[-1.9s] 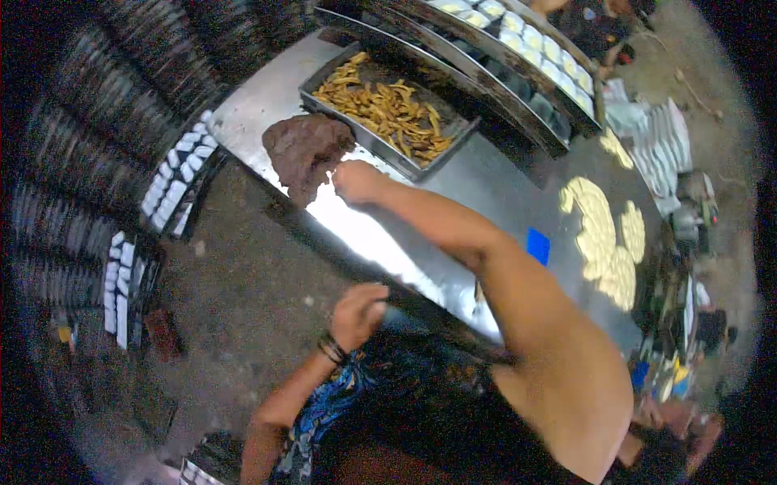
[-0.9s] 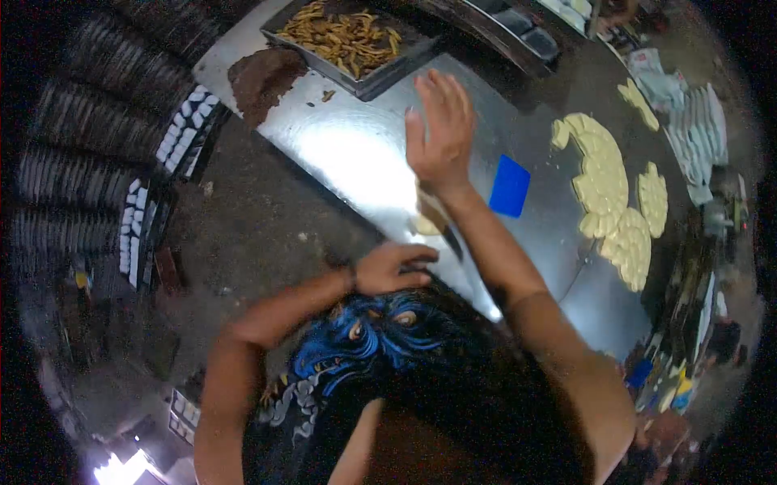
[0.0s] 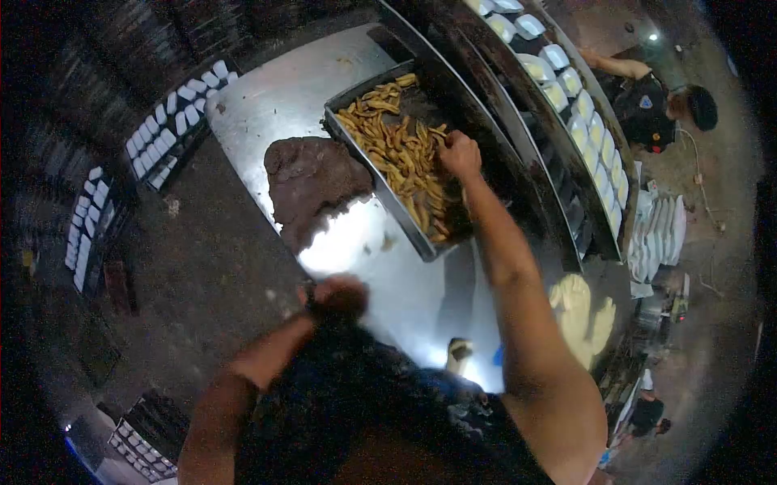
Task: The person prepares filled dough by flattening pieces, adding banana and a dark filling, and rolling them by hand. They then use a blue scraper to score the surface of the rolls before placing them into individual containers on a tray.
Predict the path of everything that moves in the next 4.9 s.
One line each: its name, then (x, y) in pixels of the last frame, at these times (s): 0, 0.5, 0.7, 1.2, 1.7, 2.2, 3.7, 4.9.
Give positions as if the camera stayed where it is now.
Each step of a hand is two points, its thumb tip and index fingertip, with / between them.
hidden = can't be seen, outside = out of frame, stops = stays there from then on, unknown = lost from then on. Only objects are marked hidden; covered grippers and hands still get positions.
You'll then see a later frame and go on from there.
pale dough piece: (458, 356) (458, 356) (458, 356) (455, 363) (459, 370) (459, 370) hidden (489, 284)
banana slice: (442, 141) (481, 203) (480, 299) (464, 351) hidden hidden hidden hidden
left hand: (367, 294)/(360, 292) (365, 288)/(360, 288) (381, 293)/(379, 286) (458, 355)/(456, 345) (451, 390)/(461, 379) (447, 403)/(453, 382) (383, 412)/(385, 397) (493, 342)/(485, 332)
right hand: (446, 148)/(450, 141) (491, 213)/(492, 203) (492, 307)/(491, 297) (469, 350)/(465, 344) (473, 379)/(470, 368) (470, 391)/(471, 376) (438, 356)/(462, 332) (550, 298)/(556, 298)

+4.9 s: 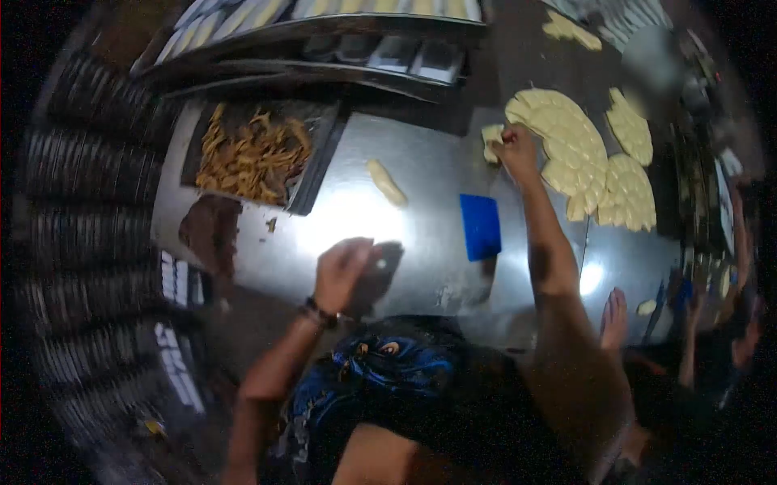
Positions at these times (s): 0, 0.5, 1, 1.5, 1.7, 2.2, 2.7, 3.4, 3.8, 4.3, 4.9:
pale dough piece: (493, 142) (257, 313) (210, 329) (339, 279) (361, 280) (365, 276) (351, 265) (351, 265) (351, 265) (351, 265) (358, 274)
banana slice: hidden hidden hidden hidden hidden hidden hidden hidden (281, 151) (297, 199) (337, 255)
small lump of dark filling: hidden hidden hidden hidden hidden (217, 276) (338, 262) (349, 252) (349, 252) (349, 252) (346, 260)
left hand: (367, 251)/(369, 243) (232, 296)/(259, 297) (247, 308)/(273, 306) (371, 296)/(357, 256) (371, 306)/(362, 269) (371, 293)/(363, 259) (382, 350)/(376, 313) (281, 264)/(279, 262) (279, 266)/(276, 259) (283, 268)/(278, 260) (336, 264)/(336, 252)
right hand: (490, 140)/(501, 134) (257, 296)/(274, 295) (231, 350)/(234, 328) (350, 332)/(363, 316) (270, 284)/(266, 275) (231, 283)/(232, 279) (352, 271)/(340, 258) (281, 156)/(282, 149) (284, 153)/(276, 147) (307, 200)/(298, 190) (349, 252)/(334, 246)

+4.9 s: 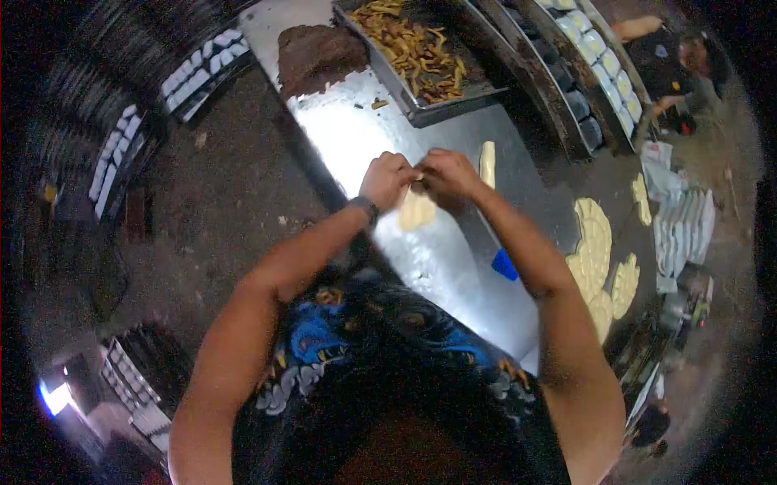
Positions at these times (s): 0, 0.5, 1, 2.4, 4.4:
pale dough piece: (415, 206) (416, 207) (418, 221) (520, 169) (504, 163)
left hand: (409, 183)/(416, 174) (408, 237)/(409, 210) (401, 265)/(407, 236) (432, 212)/(434, 211) (358, 109)/(374, 140)
right hand: (428, 184)/(422, 169) (424, 232)/(419, 211) (421, 249)/(421, 238) (509, 177)/(525, 173) (588, 185)/(606, 178)

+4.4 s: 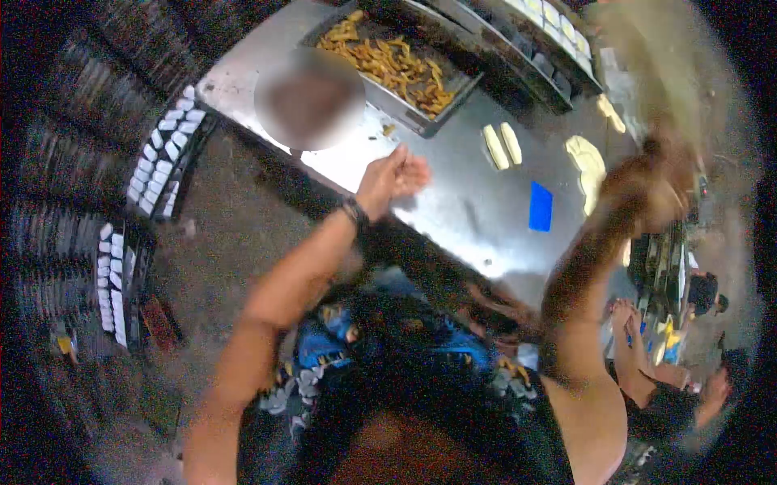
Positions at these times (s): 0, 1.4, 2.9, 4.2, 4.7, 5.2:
pale dough piece: (656, 73) (453, 192) (453, 192) (454, 204) (454, 201) (456, 221)
banana slice: hidden hidden (441, 63) (448, 180) hidden hidden
small lump of dark filling: hidden (372, 128) (454, 181) (455, 190) hidden hidden
left hand: (399, 145)/(418, 166) (457, 267)/(467, 230) (393, 167)/(392, 158) (439, 183)/(435, 173) (449, 227)/(450, 204) (458, 255)/(456, 224)
right hand: (604, 150)/(614, 141) (380, 133)/(374, 128) (446, 64)/(448, 61) (462, 187)/(454, 175) (472, 215)/(463, 209) (472, 233)/(465, 218)

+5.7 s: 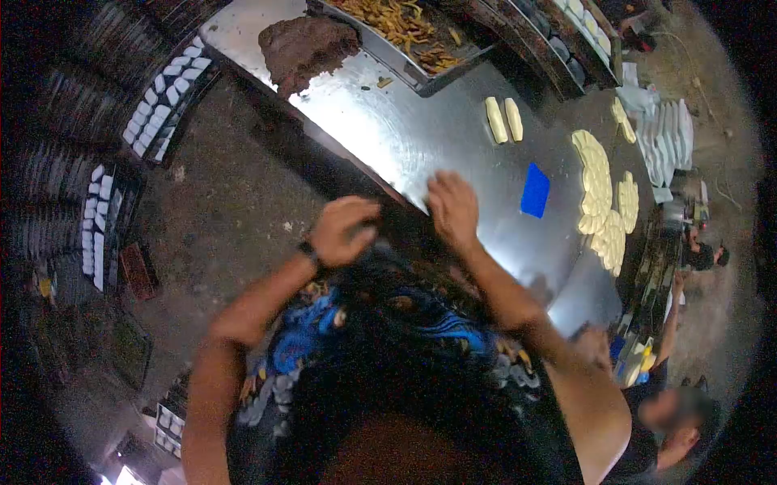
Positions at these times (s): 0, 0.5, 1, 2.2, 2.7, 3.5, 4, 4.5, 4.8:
pale dough piece: (437, 179) (431, 171) (582, 109) (530, 130) stops
pale dough piece: hidden hidden hidden (461, 118) (711, 202) (442, 165) stops
small lump of dark filling: hidden hidden hidden hidden hidden (325, 59) (423, 99) (438, 141) (438, 141)
left hand: (368, 235)/(373, 215) (368, 173)/(372, 165) (430, 154)/(431, 147) (446, 74)/(454, 110) (375, 100)/(401, 121) (439, 177)/(435, 163) (436, 233)/(453, 192) (404, 149)/(399, 125) (423, 142)/(424, 116)
right hand: (434, 200)/(433, 186) (426, 173)/(443, 139) (568, 121)/(580, 116) (494, 97)/(473, 106) (552, 113)/(560, 76) (336, 68)/(328, 63) (427, 105)/(421, 93) (446, 82)/(463, 63) (469, 65)/(466, 58)

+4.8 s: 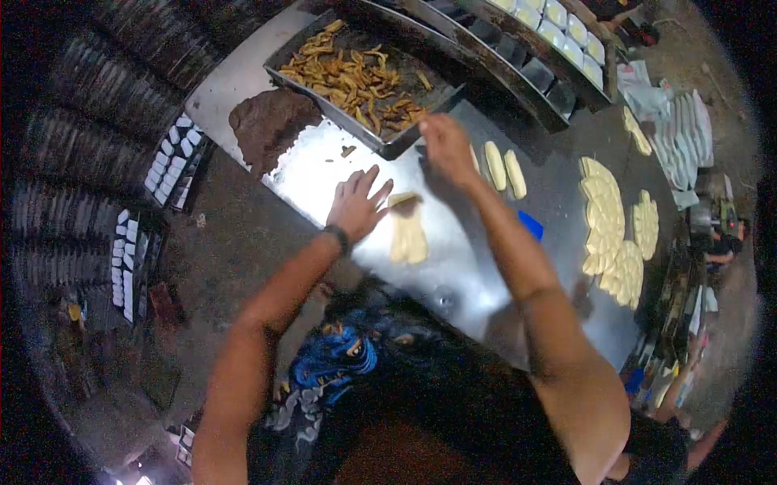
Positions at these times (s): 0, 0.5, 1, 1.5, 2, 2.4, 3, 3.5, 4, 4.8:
pale dough piece: (407, 229) (407, 229) (407, 229) (407, 229) (406, 232) (406, 232) (405, 244) (408, 260) (396, 275) (571, 161)
banana slice: hidden hidden (400, 100) (413, 125) (403, 209) hidden hidden hidden hidden hidden
left hand: (388, 211)/(388, 183) (387, 202)/(383, 179) (382, 206)/(377, 181) (379, 204)/(383, 183) (400, 215)/(398, 203) (397, 263)/(404, 246) (410, 294)/(404, 260) (405, 310)/(405, 275) (296, 303)/(304, 289) (400, 264)/(407, 235)
right hand: (421, 124)/(421, 114) (415, 80)/(418, 75) (413, 100)/(403, 95) (419, 137)/(418, 119) (408, 204)/(408, 197) (430, 254)/(414, 244) (418, 276)/(409, 260) (415, 294)/(414, 278) (394, 262)/(397, 240) (545, 181)/(560, 172)

